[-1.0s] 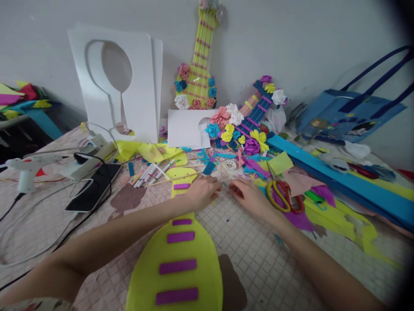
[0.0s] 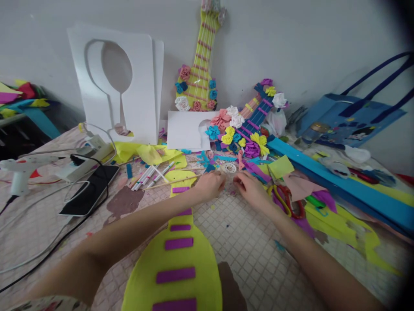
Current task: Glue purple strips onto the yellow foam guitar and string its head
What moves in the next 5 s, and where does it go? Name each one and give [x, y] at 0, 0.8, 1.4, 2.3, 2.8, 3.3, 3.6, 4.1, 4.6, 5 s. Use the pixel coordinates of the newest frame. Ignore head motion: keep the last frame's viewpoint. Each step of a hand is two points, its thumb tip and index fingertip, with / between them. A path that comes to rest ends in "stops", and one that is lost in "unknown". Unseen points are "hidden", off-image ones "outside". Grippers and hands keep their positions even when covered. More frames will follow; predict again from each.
small white spool: [230, 168] [242, 163] [240, 174] [235, 181] stops
left hand: [221, 186]/[222, 187] [210, 167]/[209, 163] [205, 142]/[208, 140] [199, 162]/[201, 160] [205, 175]/[207, 172] [207, 209]/[211, 210] [216, 232]/[217, 235] [212, 259]/[215, 261] [196, 286]/[202, 263] outside/[214, 298]
right hand: [237, 183]/[233, 184] [246, 164]/[245, 168] [242, 180]/[242, 179] [249, 158]/[246, 158] [254, 171]/[248, 166] [268, 169]/[265, 172] [270, 184]/[270, 184] [274, 177]/[269, 173] [232, 197]/[232, 198] [233, 199]/[233, 197]

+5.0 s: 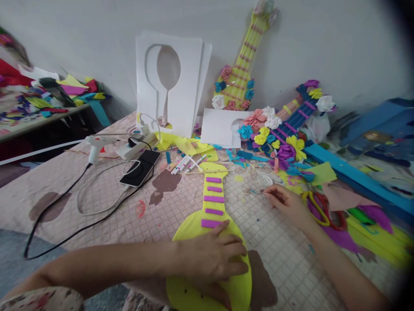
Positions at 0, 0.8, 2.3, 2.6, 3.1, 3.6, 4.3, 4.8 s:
left hand: [233, 306]/[248, 274] [239, 192]/[241, 189] [239, 189]/[240, 191] [237, 189]/[240, 191] [239, 191]/[243, 193] [238, 190]/[248, 195] [239, 191]/[245, 194] [239, 191]/[245, 193]
right hand: [266, 195]/[264, 194] [277, 189]/[272, 189] [272, 191]/[269, 190] [266, 191]/[263, 190] [264, 198]/[260, 195] [268, 192]/[264, 191] [273, 192]/[267, 191] [274, 197]/[270, 197]

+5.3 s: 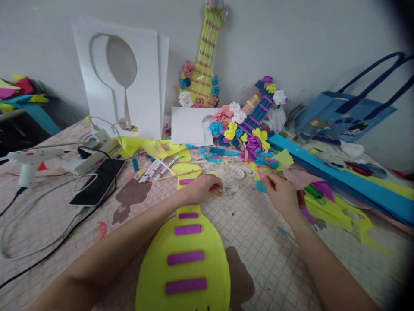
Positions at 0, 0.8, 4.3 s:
red-handled pliers with white cloth: [347, 166] [347, 166] [286, 214]
left hand: [216, 191]/[221, 192] [202, 153]/[201, 153] [219, 175]/[218, 178]
right hand: [263, 178]/[261, 182] [258, 180]/[254, 179] [286, 228]/[282, 226]

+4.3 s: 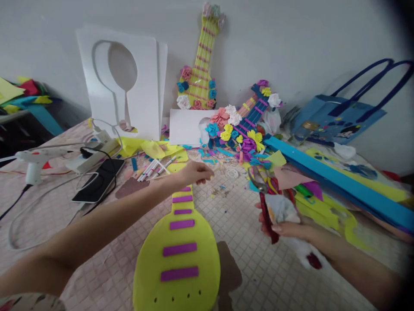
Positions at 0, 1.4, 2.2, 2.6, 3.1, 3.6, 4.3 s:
red-handled pliers with white cloth: [275, 212] [253, 220] [251, 223] [249, 221] stops
left hand: [213, 174]/[212, 177] [229, 197]/[228, 199] [220, 199]/[220, 206] [219, 201]/[219, 202] stops
right hand: [270, 223]/[268, 222] [253, 243]/[239, 224] [252, 242]/[247, 234] unknown

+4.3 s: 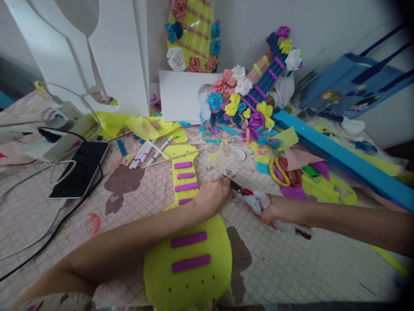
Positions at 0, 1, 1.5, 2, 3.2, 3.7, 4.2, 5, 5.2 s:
red-handled pliers with white cloth: [260, 203] [355, 143] [355, 140] stops
yellow paper scrap: [147, 128] [147, 128] [147, 128] [147, 128] [147, 128] [149, 127] [149, 111] [149, 117] [149, 117]
left hand: [225, 188]/[224, 188] [227, 185]/[225, 190] [226, 184]/[223, 190] [227, 182]/[223, 189] [197, 142]/[199, 134] [134, 129]/[140, 127] [145, 116]/[147, 108] [220, 224]/[215, 224] [220, 223]/[217, 221]
right hand: [266, 221]/[262, 216] [334, 150]/[348, 135] unknown

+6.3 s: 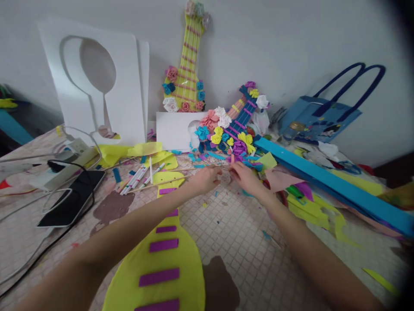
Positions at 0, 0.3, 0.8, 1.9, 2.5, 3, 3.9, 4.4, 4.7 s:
yellow-handled scissors: hidden hidden hidden [281, 186] [267, 190] [269, 194] stops
red-handled scissors: [274, 195] [274, 195] [274, 195] [293, 184] [276, 189] [281, 199] stops
left hand: [218, 182]/[221, 176] [224, 186]/[230, 172] [219, 168]/[217, 167] [230, 178]/[240, 168] [192, 177]/[194, 177] [190, 193]/[193, 196] [202, 187]/[205, 190] [208, 200]/[210, 203] [212, 203]/[214, 204]
right hand: [234, 173]/[230, 174] [236, 185]/[233, 185] [242, 183]/[237, 183] [280, 186]/[285, 180] [270, 191]/[274, 185] [228, 184]/[226, 185] [233, 200]/[231, 200] [227, 205]/[224, 208] [225, 204]/[220, 203]

